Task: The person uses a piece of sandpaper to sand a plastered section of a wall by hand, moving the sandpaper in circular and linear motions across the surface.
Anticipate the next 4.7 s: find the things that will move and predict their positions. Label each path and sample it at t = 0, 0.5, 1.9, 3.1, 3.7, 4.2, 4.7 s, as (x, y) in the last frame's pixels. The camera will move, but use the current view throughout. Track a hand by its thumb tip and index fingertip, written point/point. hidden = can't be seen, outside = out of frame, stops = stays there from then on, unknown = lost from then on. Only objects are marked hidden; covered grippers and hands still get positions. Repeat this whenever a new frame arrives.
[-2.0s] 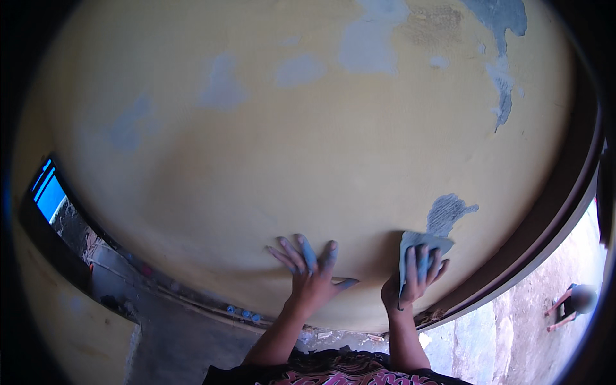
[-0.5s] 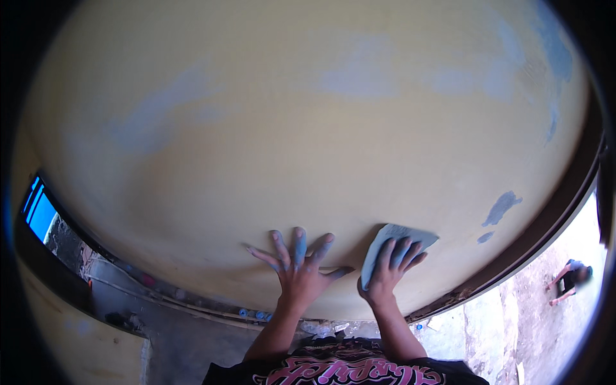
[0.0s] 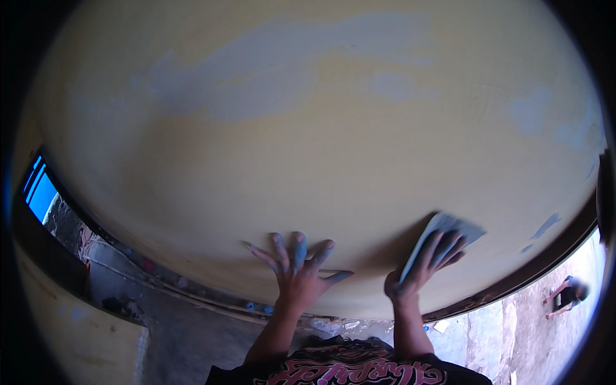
gray-blue sandpaper sheet: (439, 237) (509, 192) (470, 234) (464, 235) (454, 248) (468, 246) (476, 237)
left hand: (346, 274)/(332, 241) (334, 273)/(313, 239) (402, 270)/(411, 225) unknown
right hand: (406, 258)/(442, 229) (465, 219)/(495, 183) (446, 255)/(472, 225) (442, 258)/(465, 230) (433, 265)/(457, 239) (442, 268)/(467, 240) (444, 262)/(470, 232)

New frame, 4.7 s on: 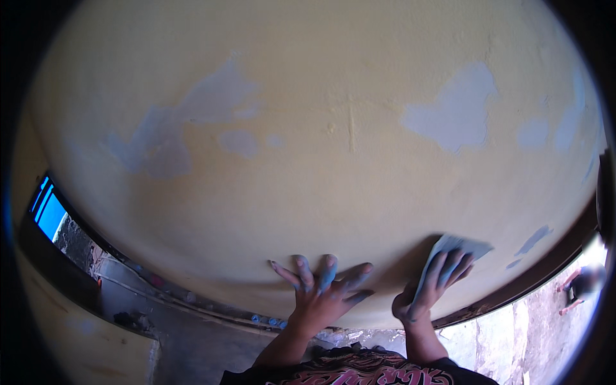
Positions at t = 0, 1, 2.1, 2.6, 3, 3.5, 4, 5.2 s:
gray-blue sandpaper sheet: (449, 256) (421, 289) (449, 267) (440, 283) (440, 285) (443, 278) (454, 272) (447, 289)
left hand: (371, 292)/(372, 269) (384, 307)/(365, 270) (393, 298)/(372, 277) (388, 297)/(375, 277) (394, 298)/(373, 277) (386, 298)/(367, 278) (390, 299)/(371, 275) (393, 300)/(373, 278)
right hand: (415, 282)/(441, 252) (414, 296)/(424, 277) (432, 283)/(438, 262) (427, 292)/(436, 273) (428, 291)/(432, 274) (428, 289)/(433, 272) (430, 287)/(441, 268) (435, 296)/(448, 278)

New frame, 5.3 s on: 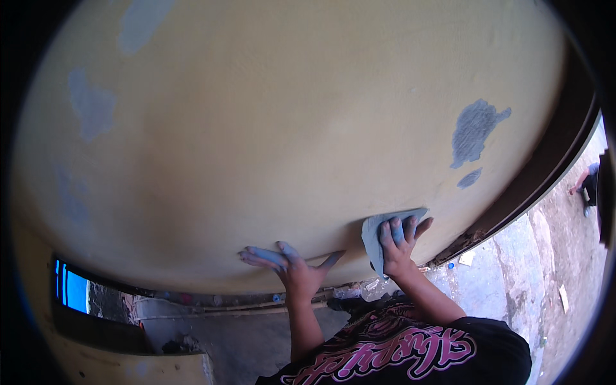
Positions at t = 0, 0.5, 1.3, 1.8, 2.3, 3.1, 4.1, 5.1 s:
gray-blue sandpaper sheet: (387, 232) (390, 209) (395, 225) (393, 224) (396, 214) (388, 229) (401, 219) (422, 199)
right hand: (378, 241)/(382, 218) (374, 234)/(374, 208) (382, 238)/(387, 214) (385, 234)/(389, 211) (378, 232)/(377, 211) (377, 239)/(388, 214) (383, 236)/(393, 210) (394, 232)/(397, 201)

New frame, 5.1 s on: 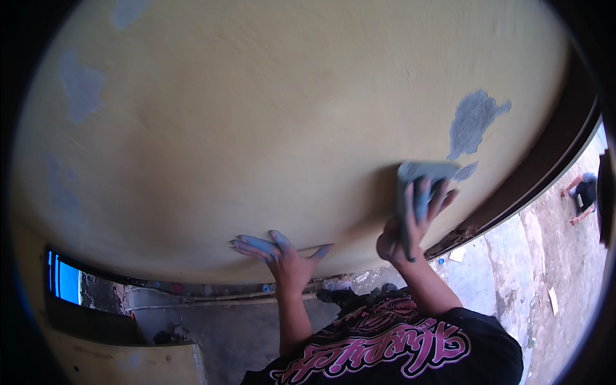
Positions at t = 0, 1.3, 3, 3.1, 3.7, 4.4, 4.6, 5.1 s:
gray-blue sandpaper sheet: (420, 189) (364, 218) (431, 181) (413, 188) (447, 181) (444, 182) (403, 212) (448, 189)
right hand: (390, 221)/(394, 190) (363, 225)/(362, 206) (403, 206)/(415, 180) (392, 213)/(401, 188) (408, 207)/(425, 180) (402, 203)/(436, 172) (382, 222)/(406, 194) (407, 201)/(437, 171)

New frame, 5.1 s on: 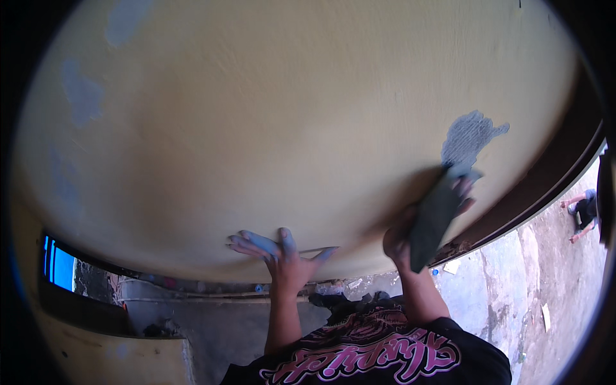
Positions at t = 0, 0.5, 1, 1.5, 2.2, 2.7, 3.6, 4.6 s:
gray-blue sandpaper sheet: (443, 205) (374, 232) (420, 215) (422, 222) (401, 216) (427, 206) (427, 214) (261, 243)
left hand: (320, 250)/(270, 231) (321, 247)/(273, 229) (325, 252)/(275, 225) (329, 249)/(278, 224) (332, 252)/(289, 226) (332, 251)/(291, 224) (333, 251)/(295, 228) (221, 259)/(176, 240)
right hand: (401, 214)/(433, 186) (367, 239)/(376, 214) (390, 226)/(405, 201) (408, 229)/(419, 202) (386, 230)/(396, 201) (394, 222)/(417, 188) (402, 218)/(422, 198) (264, 252)/(259, 236)

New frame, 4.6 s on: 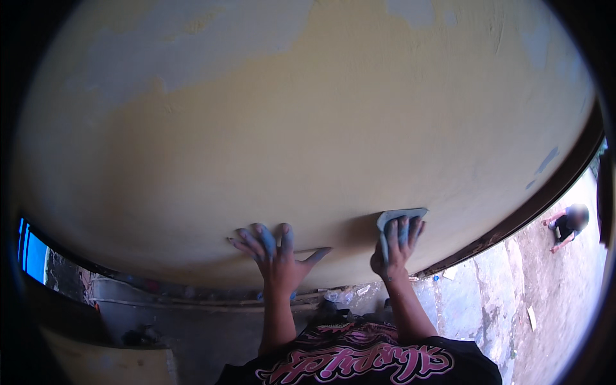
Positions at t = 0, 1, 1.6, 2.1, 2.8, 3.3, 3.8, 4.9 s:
gray-blue sandpaper sheet: (397, 223) (480, 198) (480, 201) (477, 187) (463, 198) (448, 206) (463, 195) (459, 182)
left hand: (325, 249)/(287, 222) (407, 239)/(370, 210) (436, 232)/(407, 207) (432, 223)/(415, 201) (419, 233)/(404, 215) (413, 234)/(390, 218) (414, 235)/(389, 220) (399, 234)/(364, 220)
right hand: (390, 234)/(403, 214) (463, 211)/(477, 192) (473, 206)/(484, 186) (462, 204)/(473, 184) (450, 212)/(462, 189) (446, 217)/(449, 195) (447, 217)/(460, 188) (436, 216)/(451, 185)

